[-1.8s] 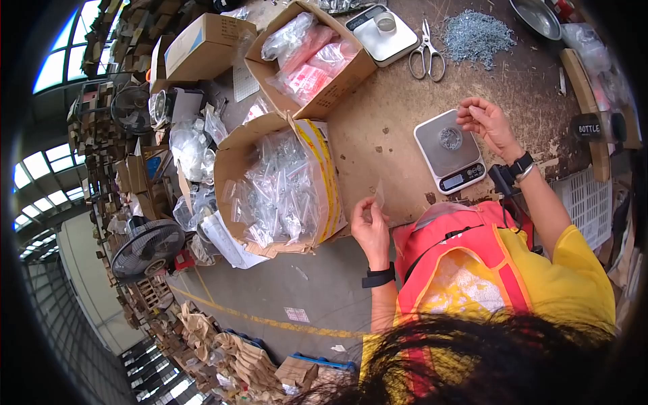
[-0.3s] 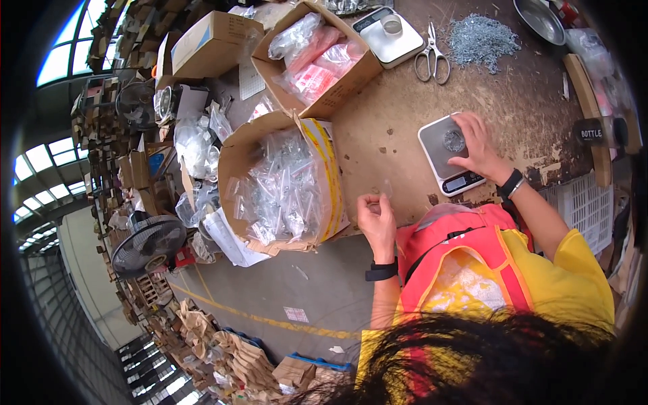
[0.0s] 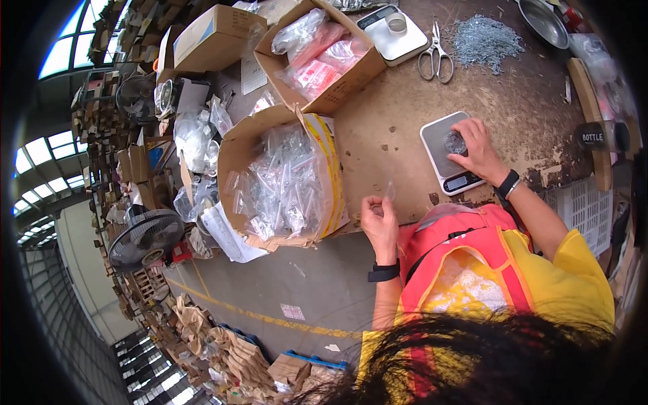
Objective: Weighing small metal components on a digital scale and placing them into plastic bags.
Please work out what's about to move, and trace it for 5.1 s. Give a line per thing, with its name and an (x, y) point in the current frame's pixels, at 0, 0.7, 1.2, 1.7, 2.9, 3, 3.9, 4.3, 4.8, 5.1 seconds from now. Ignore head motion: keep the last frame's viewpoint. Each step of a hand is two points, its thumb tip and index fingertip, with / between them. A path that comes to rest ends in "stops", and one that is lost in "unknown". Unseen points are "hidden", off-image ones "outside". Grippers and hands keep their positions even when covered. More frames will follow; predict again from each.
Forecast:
small clear measuring cup: (456, 143) (456, 141) (436, 183) (431, 172) (508, 71) (503, 80) (456, 142) stops
small clear zip bag: (388, 194) (386, 187) (404, 164) (415, 170) (397, 184) (396, 185) (403, 181) (412, 178) stops
left hand: (385, 197)/(381, 201) (383, 190)/(380, 195) (402, 176)/(397, 176) (418, 185)/(415, 179) (388, 194)/(389, 194) (386, 193)/(387, 193) (405, 183)/(402, 178) (403, 180)/(403, 178) (409, 179)/(409, 178) (409, 179)/(410, 177)
right hand: (455, 156)/(455, 128) (461, 158)/(467, 122) (435, 196)/(430, 161) (425, 182)/(430, 157) (500, 75)/(509, 61) (498, 87)/(506, 70) (418, 175)/(415, 169) (422, 172)/(421, 163) (423, 173)/(422, 162) (418, 176)/(416, 164)

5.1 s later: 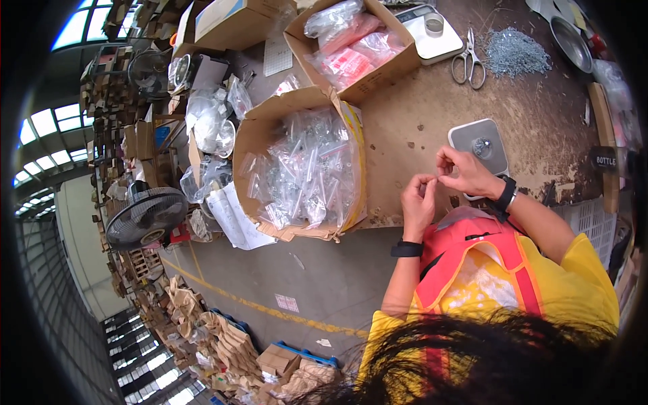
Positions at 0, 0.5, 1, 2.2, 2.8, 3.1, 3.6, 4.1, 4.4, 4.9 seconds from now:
small clear measuring cup: (483, 149) (483, 149) (483, 149) (483, 149) (483, 149) (482, 150) (510, 117) (532, 84) (532, 81) (532, 97)
small clear zip bag: hidden hidden (443, 181) (452, 194) (410, 188) (427, 183) (413, 187) stops
left hand: (433, 179)/(434, 177) (296, 216)/(277, 210) (434, 175)/(440, 160) (456, 193)/(449, 198) (407, 192)/(403, 197) (423, 190)/(419, 194) (407, 193)/(404, 197) (404, 200)/(401, 202) stops
right hand: (443, 178)/(442, 165) (500, 130)/(502, 120) (449, 190)/(455, 174) (460, 198)/(464, 192) (500, 147)/(505, 145) (482, 157)/(485, 147) (509, 125)/(514, 104) (531, 92)/(535, 73) (531, 89)/(536, 71) (527, 104)/(531, 87)

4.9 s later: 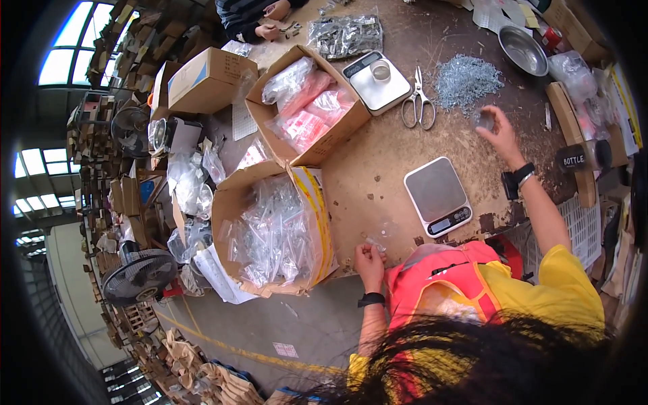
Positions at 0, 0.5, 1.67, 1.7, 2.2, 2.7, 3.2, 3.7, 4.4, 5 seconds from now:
small clear measuring cup: (485, 120) (436, 191) stops
right hand: (479, 130)/(482, 111) (445, 180)/(448, 150) (469, 104)/(472, 101) (470, 104)/(473, 101) (476, 110)/(480, 100) (475, 105)/(478, 103) (446, 175)/(448, 173) (439, 205)/(428, 178) (475, 111)/(478, 106) (482, 104)/(483, 102)

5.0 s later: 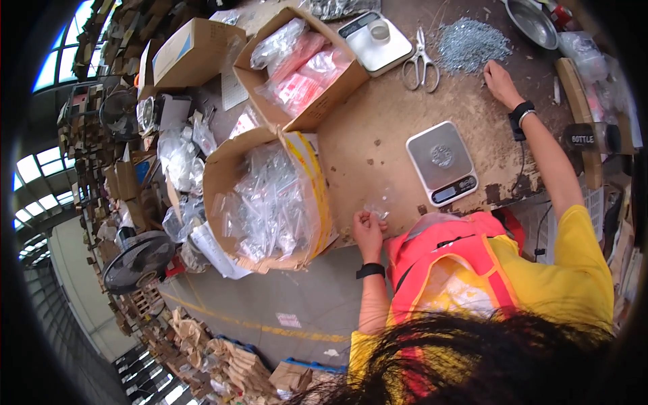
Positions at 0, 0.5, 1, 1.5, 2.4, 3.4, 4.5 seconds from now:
small clear measuring cup: (441, 156) (441, 156) (441, 156) (441, 156) (441, 156) (441, 156) (429, 194)
small clear zip bag: (378, 207) (378, 205) (378, 205) (377, 203) (365, 209) (364, 202) (387, 185)
left hand: (373, 212)/(370, 213) (371, 213)/(369, 215) (372, 212)/(370, 214) (372, 211)/(369, 212) (362, 211)/(361, 214) (358, 210)/(355, 213) (386, 192)/(382, 194)
right hand: (486, 71)/(487, 69) (484, 81)/(484, 78) (486, 81)/(486, 77) (452, 170)/(446, 156) (476, 156)/(479, 129) (491, 92)/(493, 87) (432, 211)/(422, 179)

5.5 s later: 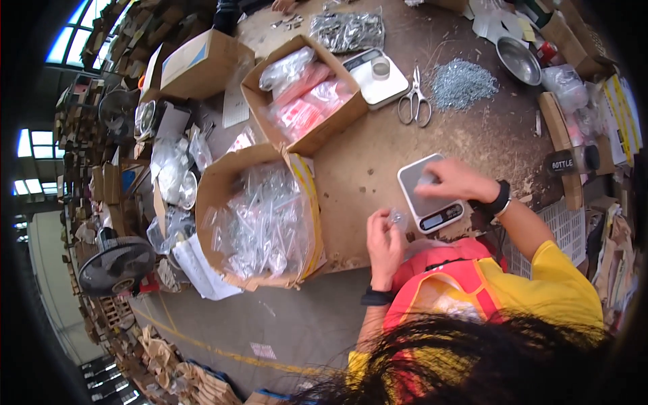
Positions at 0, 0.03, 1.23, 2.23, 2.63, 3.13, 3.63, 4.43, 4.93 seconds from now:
small clear measuring cup: (427, 181) (439, 166) (458, 162) (441, 179) stops
small clear zip bag: (396, 218) (395, 219) (382, 222) (372, 232) (375, 230) (377, 230) (389, 243) (402, 241) (414, 235)
left hand: (396, 226)/(394, 224) (390, 227)/(390, 226) (378, 231)/(379, 227) (365, 244)/(365, 240) (368, 239)/(368, 233) (370, 240)/(372, 238) (382, 241)/(381, 241) (389, 239)/(389, 233) (400, 238)/(399, 234)
right hand: (426, 188)/(440, 175) (433, 176)/(443, 164) (458, 172)/(459, 147) (490, 95)/(487, 95) (472, 126)/(465, 132) (455, 152)/(442, 161) (420, 228)/(408, 226) (424, 224)/(423, 213) (432, 223)/(431, 211)

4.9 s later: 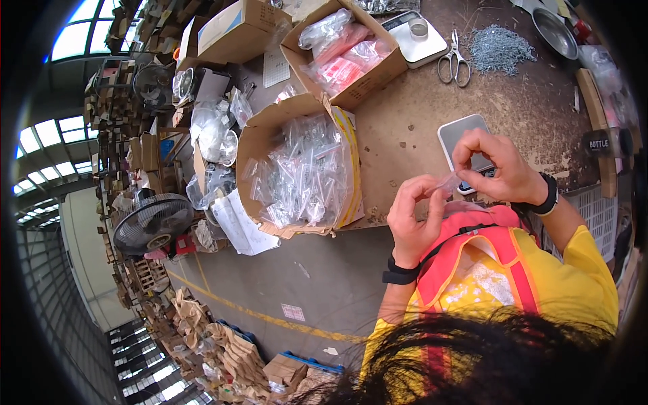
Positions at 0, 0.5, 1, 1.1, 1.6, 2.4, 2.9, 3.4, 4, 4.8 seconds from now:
clear pack of red-striped zip bags: hidden hidden hidden hidden hidden (358, 53) (351, 51) (333, 54) (387, 65) (425, 165)
left hand: (434, 189)/(432, 185) (445, 185)/(444, 180) (441, 182)/(441, 178) (437, 184)/(437, 179) (302, 197)/(292, 193) (365, 62)/(361, 49) (354, 52)/(351, 51) (340, 55)/(338, 57) (381, 85)/(390, 76) (409, 142)/(417, 138)
right hand: (464, 174)/(463, 159) (471, 174)/(471, 158) (462, 175)/(465, 167) (467, 171)/(470, 165) (516, 108)/(517, 105) (518, 108)/(519, 104) (522, 113)/(523, 111) (530, 120)/(531, 118) (462, 102)/(471, 46) (438, 172)/(435, 167)

